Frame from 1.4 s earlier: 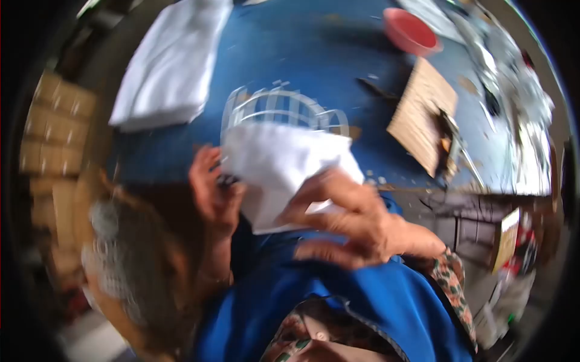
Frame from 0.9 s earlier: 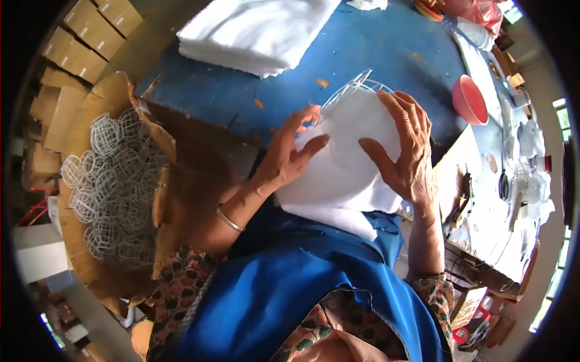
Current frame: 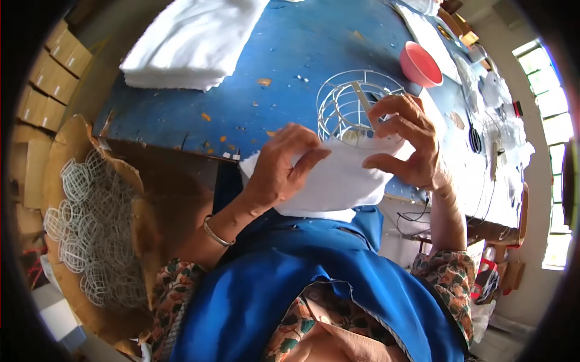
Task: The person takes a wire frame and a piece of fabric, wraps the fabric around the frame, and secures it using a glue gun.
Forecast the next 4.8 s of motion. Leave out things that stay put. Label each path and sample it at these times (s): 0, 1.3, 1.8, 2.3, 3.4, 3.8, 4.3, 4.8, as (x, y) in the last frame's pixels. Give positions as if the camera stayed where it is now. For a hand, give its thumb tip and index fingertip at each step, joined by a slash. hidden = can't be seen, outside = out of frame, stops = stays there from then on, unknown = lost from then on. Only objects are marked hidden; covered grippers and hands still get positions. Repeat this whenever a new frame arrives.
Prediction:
white wire lantern frame: (358, 122) (383, 143) (377, 148) (390, 149) (391, 161) (386, 163) (391, 166) (395, 176)
white fabric piece: (333, 179) (370, 204) (351, 192) (368, 193) (381, 217) (376, 213) (372, 208) (379, 212)
left hand: (324, 155)/(315, 147) (365, 177)/(366, 178) (341, 173)/(333, 155) (367, 158)/(360, 152) (379, 198)/(374, 194) (368, 195)/(380, 186) (360, 192)/(368, 154) (377, 188)/(372, 183)
right hand: (367, 163)/(383, 136) (385, 184)/(392, 170) (391, 177)/(398, 171) (399, 180)/(407, 177) (395, 198)/(401, 190) (407, 185)/(407, 178) (398, 195)/(403, 174) (402, 212)/(412, 205)

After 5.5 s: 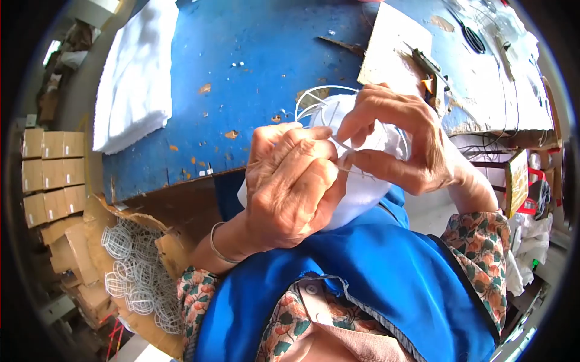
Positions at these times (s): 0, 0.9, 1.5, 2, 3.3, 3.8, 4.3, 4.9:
white wire lantern frame: (349, 136) (327, 138) (312, 139) (324, 189) (274, 144) (282, 150) (316, 128) (332, 123)
white fabric piece: (355, 186) (322, 180) (323, 177) (334, 232) (295, 181) (282, 186) (314, 161) (332, 160)
left hand: (337, 164)/(331, 173) (308, 152)/(297, 146) (284, 205)/(278, 203) (288, 239)/(298, 246) (280, 201)/(273, 201) (259, 180)/(239, 182) (281, 128)/(282, 120) (298, 134)/(301, 129)
right hand: (361, 166)/(355, 143) (364, 157)/(353, 152) (365, 183)/(360, 184) (366, 213)/(366, 216) (322, 164)/(319, 158) (322, 174)/(328, 162) (353, 123)/(361, 120) (365, 134)/(372, 129)

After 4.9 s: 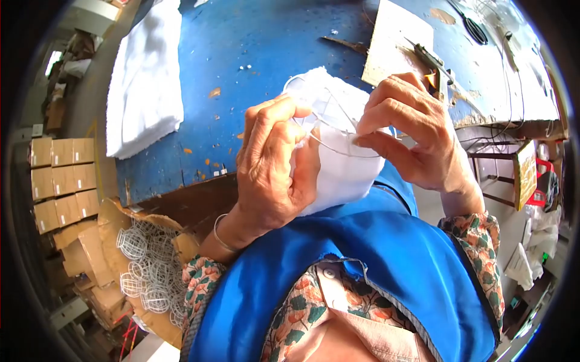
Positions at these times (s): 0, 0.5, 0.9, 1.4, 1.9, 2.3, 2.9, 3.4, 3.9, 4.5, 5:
white wire lantern frame: (335, 125) (333, 133) (324, 130) (319, 131) (319, 134) (316, 122) (306, 132) (310, 148) (308, 137) (310, 137) (317, 129)
white fabric piece: (337, 158) (338, 170) (323, 167) (316, 167) (322, 173) (321, 165) (304, 164) (308, 178) (307, 163) (310, 163) (314, 156)
left hand: (306, 136)/(307, 131) (312, 144)/(313, 142) (310, 148)/(304, 136) (303, 137)/(290, 132) (306, 146)/(301, 152) (298, 136)/(296, 133) (281, 149)/(270, 141) (299, 143)/(290, 142) (297, 133)/(279, 125) (289, 126)/(292, 116) (294, 122)/(292, 103)
right hand: (366, 133)/(372, 129) (347, 148)/(341, 128) (340, 123)/(346, 117) (341, 134)/(334, 119) (347, 165)/(337, 126) (330, 134)/(335, 116) (340, 144)/(328, 128) (337, 147)/(322, 134) (337, 139)/(321, 122) (326, 132)/(329, 123) (336, 103)/(336, 93)

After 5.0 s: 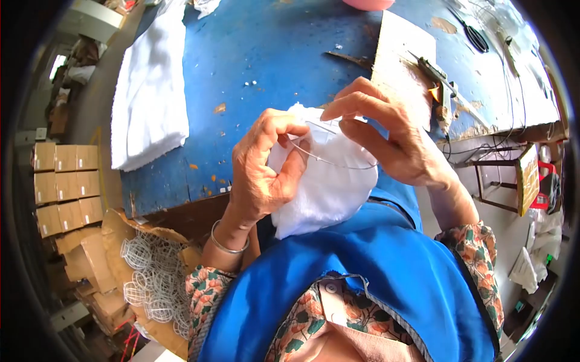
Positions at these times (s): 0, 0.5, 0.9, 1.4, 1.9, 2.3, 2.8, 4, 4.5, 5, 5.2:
white wire lantern frame: (326, 152) (324, 154) (319, 161) (331, 173) (353, 190) (351, 194) (368, 178) (369, 166) (373, 171) stops
white fabric piece: (323, 179) (323, 179) (318, 175) (335, 182) (339, 191) (336, 196) (356, 181) (368, 186) (374, 187) (376, 197) (371, 188)
left hand: (303, 144)/(301, 126) (310, 132)/(291, 89) (309, 205)/(280, 179) (322, 209)/(309, 205) (353, 253)/(349, 242) (377, 274)/(354, 236) (369, 226)/(375, 215) (357, 190)/(348, 191) (365, 187)/(356, 192) (366, 187)/(355, 190) (368, 197)/(357, 189)
right hand: (345, 127)/(345, 117) (331, 132)/(339, 126) (326, 125)/(332, 125) (353, 129)/(353, 131) (400, 175)/(395, 168) (379, 190)/(383, 187) (396, 173)/(386, 178) (395, 198)/(402, 185) (403, 179)/(405, 170) (385, 180)/(381, 171) (384, 174)/(385, 169)

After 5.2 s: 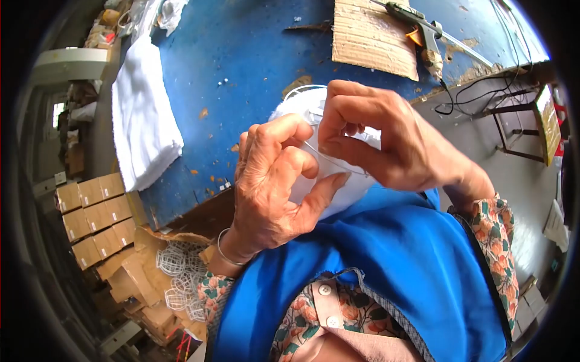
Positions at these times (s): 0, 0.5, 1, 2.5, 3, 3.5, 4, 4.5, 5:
white wire lantern frame: (322, 147) (314, 152) (298, 149) (321, 159) (324, 159) (333, 160) (327, 155) (290, 130) (298, 122)
white fabric piece: (326, 165) (315, 162) (290, 153) (321, 167) (324, 166) (333, 169) (324, 165) (286, 138) (295, 130)
left hand: (334, 174)/(309, 169) (335, 190)/(300, 179) (313, 209)/(281, 195) (329, 178)/(300, 174) (334, 192)/(299, 178) (314, 175)/(302, 180) (297, 151)/(286, 160) (272, 161)/(260, 163) (293, 157)/(281, 155)
right hand: (336, 145)/(338, 140) (350, 138)/(352, 138) (340, 91)/(330, 78) (368, 123)/(353, 107) (369, 125)/(354, 109) (380, 129)/(364, 111) (377, 129)/(362, 106) (338, 107)/(314, 75) (348, 99)/(335, 68)

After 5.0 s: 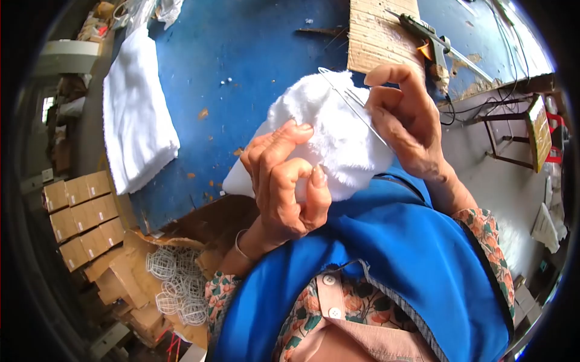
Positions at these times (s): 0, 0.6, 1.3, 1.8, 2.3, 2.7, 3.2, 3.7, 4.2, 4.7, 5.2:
white wire lantern frame: (326, 134) (317, 147) (297, 172) (304, 167) (310, 164) (313, 158) (295, 150) (305, 157) (290, 159) (297, 162) (306, 159)
white fabric piece: (323, 141) (314, 158) (308, 199) (312, 193) (318, 188) (322, 180) (300, 165) (315, 166) (300, 168) (310, 170) (317, 165)
left hand: (318, 169)/(307, 167) (305, 188)/(295, 188) (283, 169)/(265, 134) (300, 189)/(292, 179) (301, 182)/(295, 173) (305, 179)/(301, 161) (274, 157)/(266, 155) (300, 174)/(290, 174) (284, 168)/(273, 168) (295, 172)/(289, 170) (268, 170)/(270, 171)
right hand: (376, 114)/(366, 82) (356, 137)/(357, 129) (314, 162)/(311, 148) (324, 184)/(319, 171) (314, 174)/(307, 158) (314, 162)/(304, 148) (358, 165)/(359, 93) (345, 173)/(341, 122) (343, 162)/(344, 121) (382, 67)/(367, 31) (424, 161)/(434, 142)

